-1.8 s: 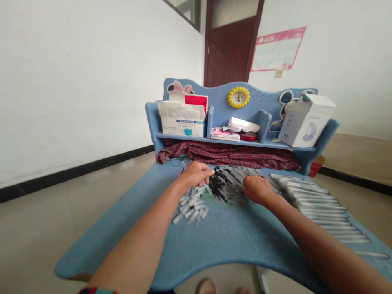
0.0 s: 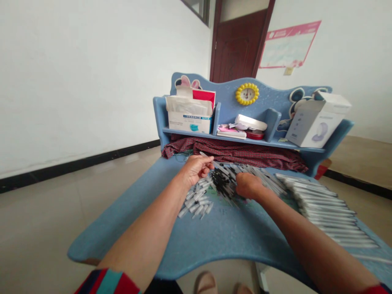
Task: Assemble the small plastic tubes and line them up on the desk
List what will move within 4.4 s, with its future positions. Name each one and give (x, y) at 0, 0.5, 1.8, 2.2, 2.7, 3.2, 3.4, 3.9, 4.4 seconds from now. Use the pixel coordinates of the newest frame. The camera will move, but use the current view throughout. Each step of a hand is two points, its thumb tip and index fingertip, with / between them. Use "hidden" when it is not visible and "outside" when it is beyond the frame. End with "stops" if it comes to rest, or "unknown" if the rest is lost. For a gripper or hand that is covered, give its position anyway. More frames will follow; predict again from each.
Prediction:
thin pen refill: hidden (244, 186) (236, 174) (229, 158) hidden hidden hidden hidden hidden
left hand: (214, 159)/(211, 163) (209, 156)/(206, 162) (214, 159)/(211, 163) (208, 153)/(206, 157) (207, 153)/(206, 156) (207, 153)/(206, 158) (209, 154)/(208, 159) (212, 155)/(211, 161) (214, 156)/(213, 162)
right hand: (239, 189)/(239, 188) (257, 197)/(256, 204) (245, 185)/(246, 192) (230, 160)/(232, 170) (232, 178)/(232, 179) (231, 171)/(228, 171) (231, 171)/(228, 170) (232, 173)/(228, 173) (231, 174)/(230, 176)

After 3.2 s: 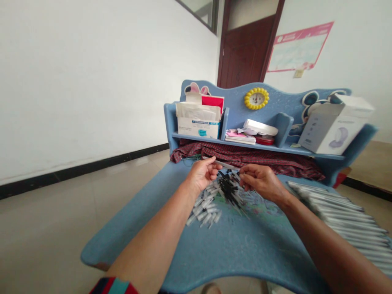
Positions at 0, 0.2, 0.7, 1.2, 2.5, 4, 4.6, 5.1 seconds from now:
left hand: (216, 158)/(216, 163) (218, 159)/(218, 164) (222, 160)/(221, 166) (223, 161)/(222, 168) stops

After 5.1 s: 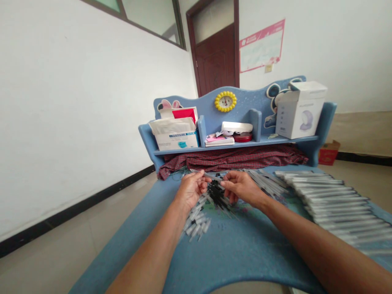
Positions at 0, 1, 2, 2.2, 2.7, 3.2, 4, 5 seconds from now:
grey translucent pen tube: (208, 175) (208, 174) (212, 175) (213, 175) (220, 175) (221, 179) (215, 178) (212, 181)
left hand: (206, 172)/(205, 175) (205, 171)/(205, 175) (212, 173)/(212, 174) (213, 174)/(213, 177) (204, 191)/(207, 192) (204, 197)/(210, 195) (198, 175)/(197, 172) (199, 170)/(199, 176)
right hand: (220, 181)/(224, 186) (221, 180)/(226, 188) (223, 179)/(230, 187) (226, 178)/(231, 185) (231, 179)/(238, 184) (230, 182)/(237, 188) (228, 182)/(235, 188) (224, 184)/(228, 191)

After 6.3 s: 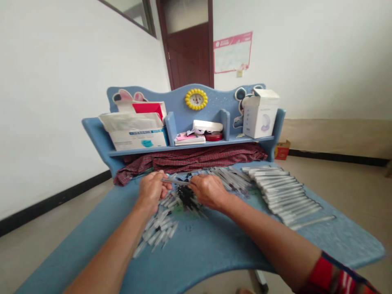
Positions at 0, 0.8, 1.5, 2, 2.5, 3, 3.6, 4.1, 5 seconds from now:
grey translucent pen tube: (178, 181) (264, 185) hidden hidden hidden hidden hidden hidden hidden
grey translucent pen tube: hidden hidden hidden hidden hidden (179, 182) (166, 181) (165, 182) (176, 179)
thin pen refill: hidden hidden hidden hidden hidden hidden (206, 197) (206, 206) (204, 179)
left hand: (165, 172)/(166, 177) (186, 176)/(186, 183) (187, 180)/(183, 191) (184, 180)/(181, 190) (185, 183)/(185, 191) (176, 178)/(175, 183) (167, 177)/(165, 183) (165, 178)/(163, 183) (175, 177)/(173, 180)
right hand: (191, 184)/(194, 187) (279, 182)/(275, 185) unknown

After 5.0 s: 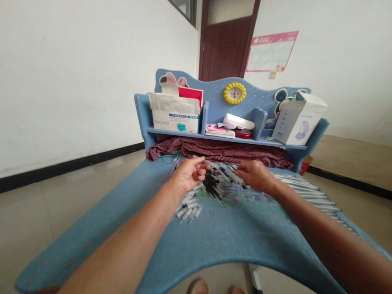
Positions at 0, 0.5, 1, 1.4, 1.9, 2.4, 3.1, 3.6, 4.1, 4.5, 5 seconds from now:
right hand: (236, 171)/(238, 178) (248, 186)/(245, 187) (244, 188)/(237, 187) (222, 178)/(225, 176) (220, 179)/(224, 176) (222, 174)/(222, 174) (217, 166)/(218, 177) (218, 173)/(221, 181) (219, 174)/(221, 181) (217, 174)/(221, 182) (224, 168)/(222, 180)

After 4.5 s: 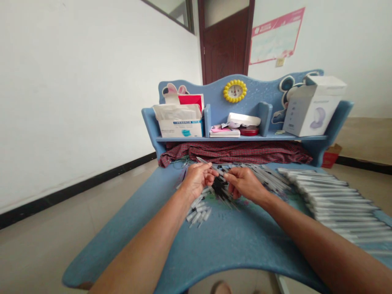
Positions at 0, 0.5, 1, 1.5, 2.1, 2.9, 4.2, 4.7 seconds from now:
left hand: (214, 164)/(213, 168) (212, 161)/(213, 163) (211, 162)/(212, 163) (211, 162)/(212, 163) (212, 162)/(212, 164) (207, 192)/(208, 192) (196, 164)/(195, 164) (196, 166)/(195, 166)
right hand: (222, 176)/(227, 184) (228, 170)/(228, 182) (227, 169)/(227, 183) (227, 172)/(229, 181) (227, 170)/(228, 181) (227, 172)/(231, 181) (228, 178)/(235, 186) (228, 180)/(235, 188)

